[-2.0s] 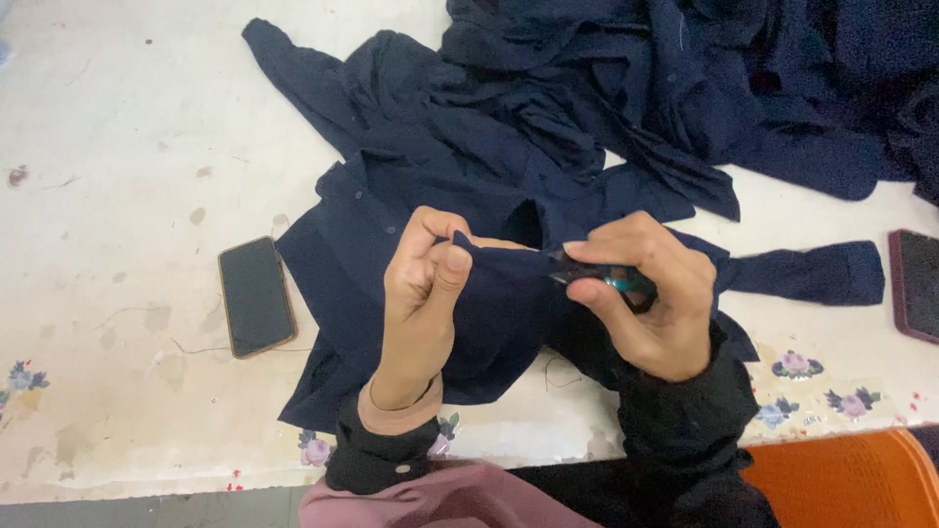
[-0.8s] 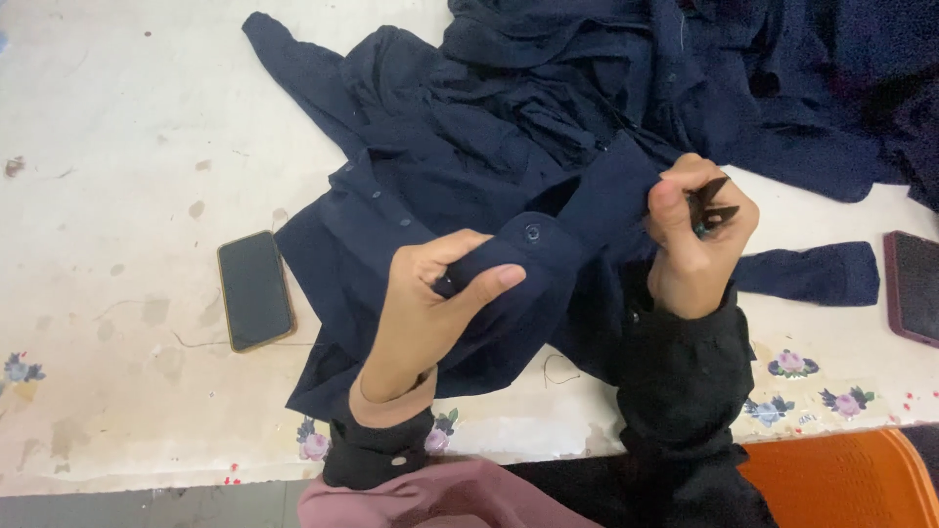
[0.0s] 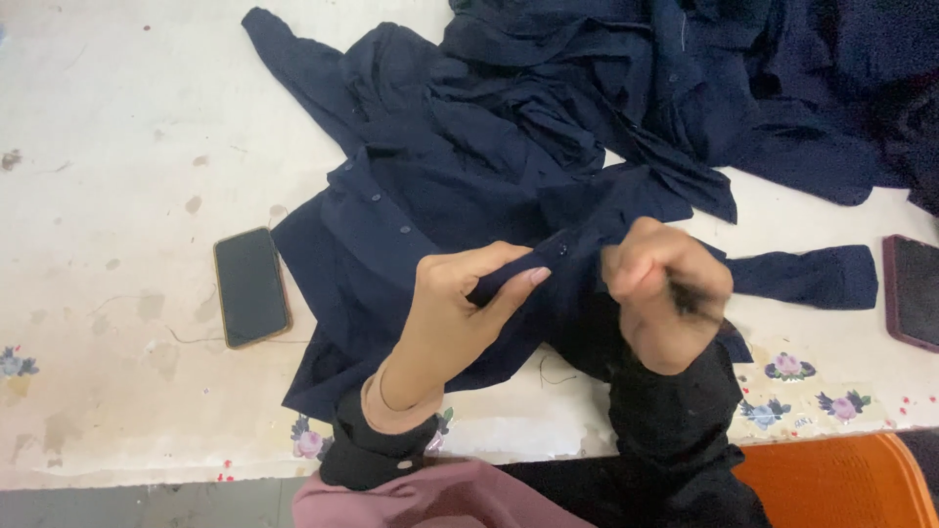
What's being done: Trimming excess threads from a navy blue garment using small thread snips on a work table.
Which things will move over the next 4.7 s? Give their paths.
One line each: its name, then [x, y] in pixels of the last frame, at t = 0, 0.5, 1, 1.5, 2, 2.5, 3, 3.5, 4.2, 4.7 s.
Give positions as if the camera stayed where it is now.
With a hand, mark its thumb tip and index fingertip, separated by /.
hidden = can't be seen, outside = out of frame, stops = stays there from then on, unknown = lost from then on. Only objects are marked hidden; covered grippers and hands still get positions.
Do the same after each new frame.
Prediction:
navy blue button shirt: [469, 227] [481, 231] [474, 233] [476, 233] [478, 235] [486, 231] [489, 222] [486, 230] [468, 230] [479, 225]
small black and teal thread snips: [687, 298] [614, 263] [596, 261] [584, 259] [669, 276] [553, 364] [572, 287] [614, 266] [548, 265] [567, 259]
left hand: [539, 269]/[544, 267] [528, 256]/[524, 298] [514, 259]/[522, 280] [522, 262]/[493, 267] [516, 284]/[536, 287] [436, 217]/[451, 209] [512, 292]/[479, 214] [485, 292]/[430, 164] [467, 323]/[383, 151] [479, 316]/[407, 153]
right hand: [627, 256]/[603, 279] [560, 248]/[555, 263] [552, 272]/[579, 228] [552, 266]/[569, 247] [621, 259]/[641, 236] [534, 310]/[505, 304] [508, 266]/[528, 228] [550, 304]/[559, 222] [510, 276]/[533, 228] [542, 272]/[547, 228]

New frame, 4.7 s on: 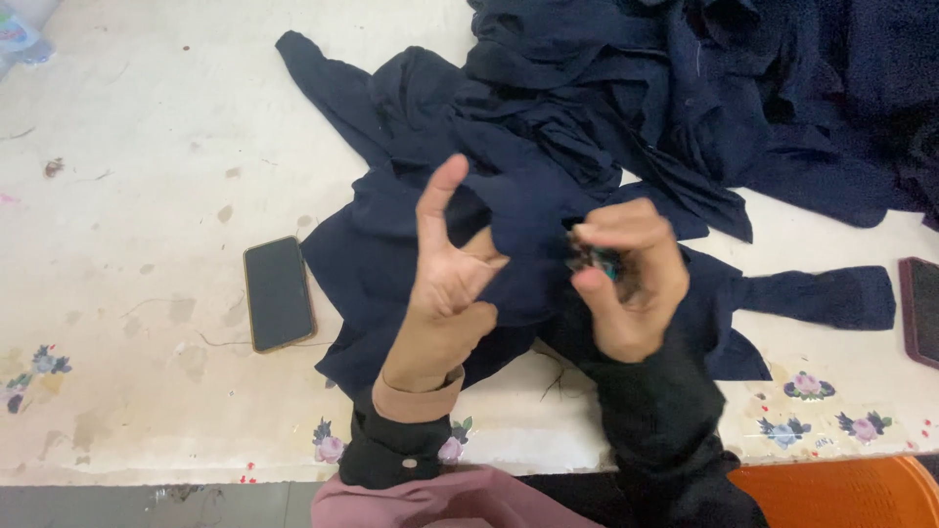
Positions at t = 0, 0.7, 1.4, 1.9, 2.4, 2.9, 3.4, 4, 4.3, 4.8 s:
navy blue button shirt: [514, 227] [479, 257] [479, 297] [471, 339] [471, 313] [480, 280] [504, 240] [489, 234] [491, 235] [498, 231]
small black and teal thread snips: [599, 260] [625, 342] [516, 475] [569, 404] [607, 364] [670, 297] [633, 328] [606, 277] [605, 286] [617, 284]
left hand: [512, 313]/[448, 159] [424, 301]/[366, 148] [470, 362]/[457, 327] [517, 435]/[492, 366] [498, 390]/[487, 337] [512, 343]/[480, 268] [528, 321]/[509, 245] [516, 315]/[487, 242] [519, 314]/[503, 252] [560, 316]/[518, 217]
right hand: [576, 270]/[579, 231] [626, 329]/[603, 321] [488, 488]/[492, 470] [514, 400]/[526, 381] [539, 374]/[554, 326] [575, 314]/[618, 297] [587, 329]/[578, 326] [570, 278]/[573, 265] [567, 271]/[565, 275] [554, 274]/[579, 267]

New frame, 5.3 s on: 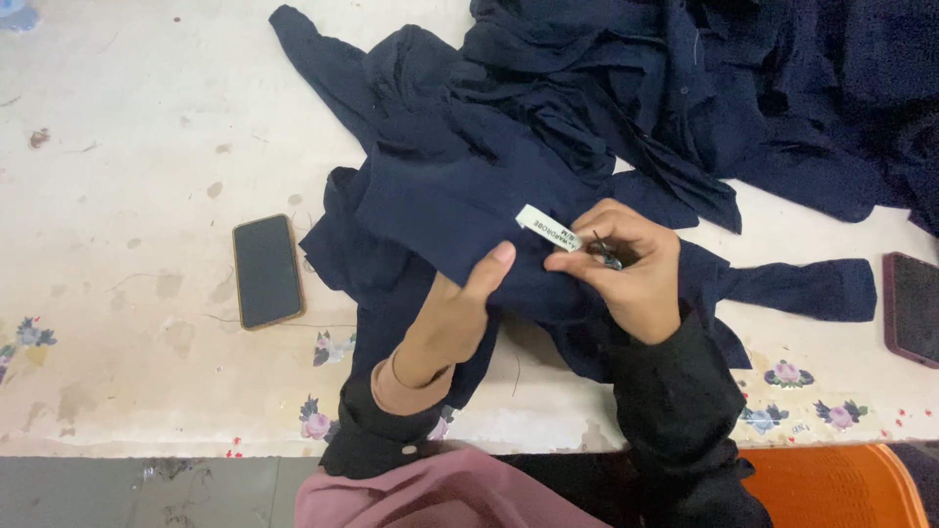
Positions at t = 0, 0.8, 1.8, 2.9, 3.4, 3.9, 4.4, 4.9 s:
navy blue button shirt: [477, 217] [490, 233] [489, 239] [486, 242] [481, 241] [488, 238] [504, 235] [508, 241]
small black and teal thread snips: [607, 252] [597, 379] [666, 301] [678, 295] [758, 286] [659, 289] [624, 246] [654, 242]
left hand: [475, 276]/[489, 253] [429, 277]/[437, 261] [501, 284]/[495, 240] [502, 308]/[516, 299] [493, 295]/[496, 297] [494, 278]/[495, 249] [563, 268]/[551, 223] [479, 246]/[475, 209]
right hand: [543, 258]/[566, 252] [592, 430]/[511, 397] [633, 339]/[604, 288] [619, 258]/[638, 233] [715, 269]/[683, 269] [585, 258]/[617, 224] [564, 222]/[572, 228] [592, 217]/[594, 214]

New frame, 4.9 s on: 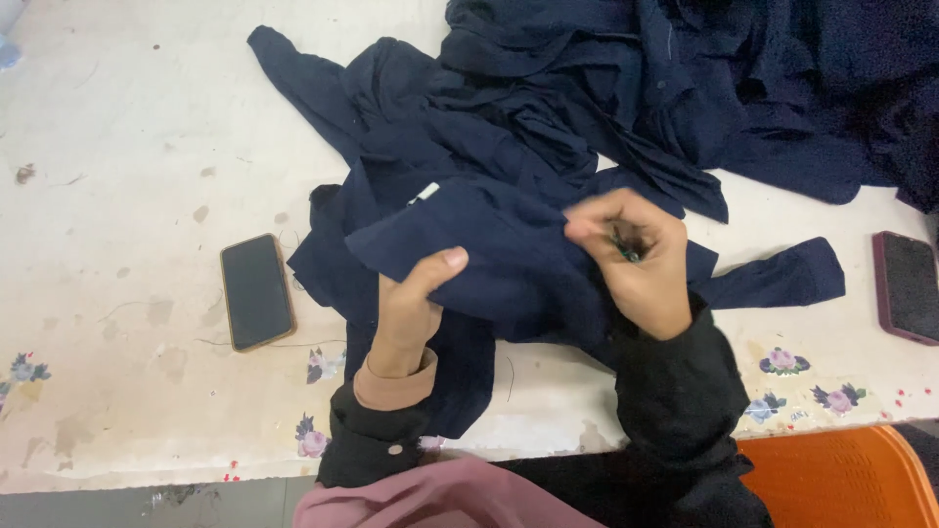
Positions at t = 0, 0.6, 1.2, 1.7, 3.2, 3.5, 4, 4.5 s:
small black and teal thread snips: [627, 242] [695, 327] [640, 227] [607, 329] [592, 254] [642, 220] [694, 181] [860, 193]
left hand: [457, 255]/[451, 219] [463, 297]/[477, 264] [529, 260]/[495, 220] [505, 255]/[506, 237] [517, 247]/[510, 233] [363, 204]/[378, 244] [269, 249]/[293, 257] [290, 186]/[296, 193]
right hand: [564, 221]/[565, 217] [630, 333]/[622, 340] [579, 189]/[588, 180] [532, 295]/[541, 266] [532, 254]/[537, 246] [595, 225]/[598, 237] [673, 173]/[666, 143] [800, 187]/[810, 162]

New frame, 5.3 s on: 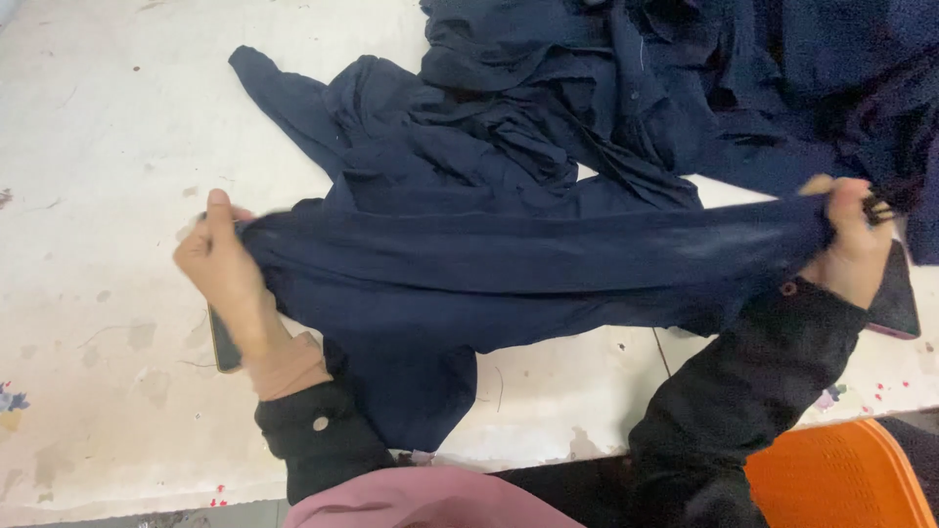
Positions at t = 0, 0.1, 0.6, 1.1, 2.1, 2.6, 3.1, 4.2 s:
navy blue button shirt: [477, 271] [468, 271] [427, 254] [431, 252] [422, 256] stops
small black and teal thread snips: [874, 210] [826, 200] [712, 219] [628, 269] [575, 257] [567, 281] [564, 290] [573, 289]
left hand: [217, 194]/[255, 218] [238, 201]/[212, 201] [536, 268]/[532, 290] [538, 271]/[535, 276] [435, 295]/[494, 279] [424, 297]/[497, 274] [427, 304]/[497, 281] [500, 268]/[515, 271]
right hand: [844, 176]/[826, 204] [772, 166]/[760, 192] [667, 197]/[640, 209] [555, 263]/[553, 254] [545, 261]/[564, 227] [530, 291]/[540, 265] [537, 297]/[542, 272] [541, 294]/[552, 265]

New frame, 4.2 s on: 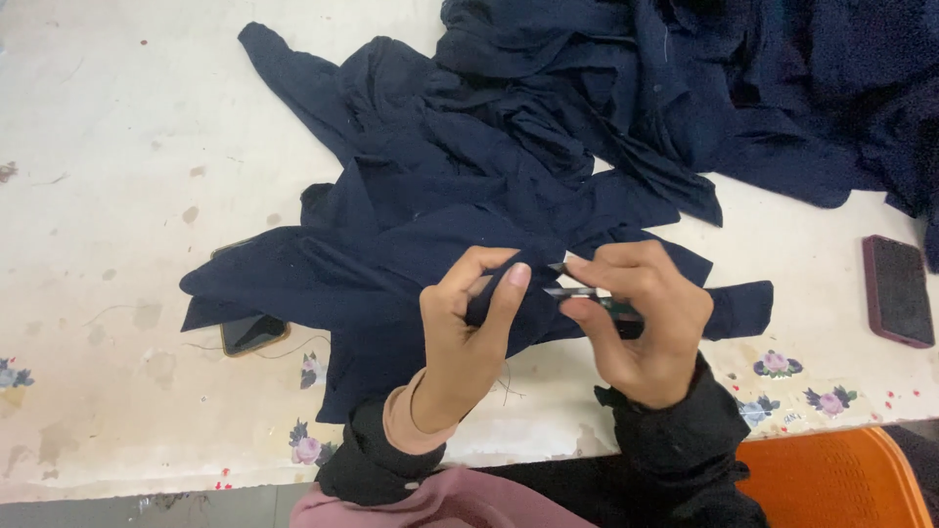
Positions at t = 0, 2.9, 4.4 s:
navy blue button shirt: [440, 252] [483, 372] [442, 332]
small black and teal thread snips: [594, 292] hidden [560, 351]
left hand: [520, 268]/[534, 271] [325, 501]/[334, 481] [328, 406]/[341, 402]
right hand: [561, 296]/[573, 266] [736, 325]/[739, 317] [536, 329]/[522, 317]

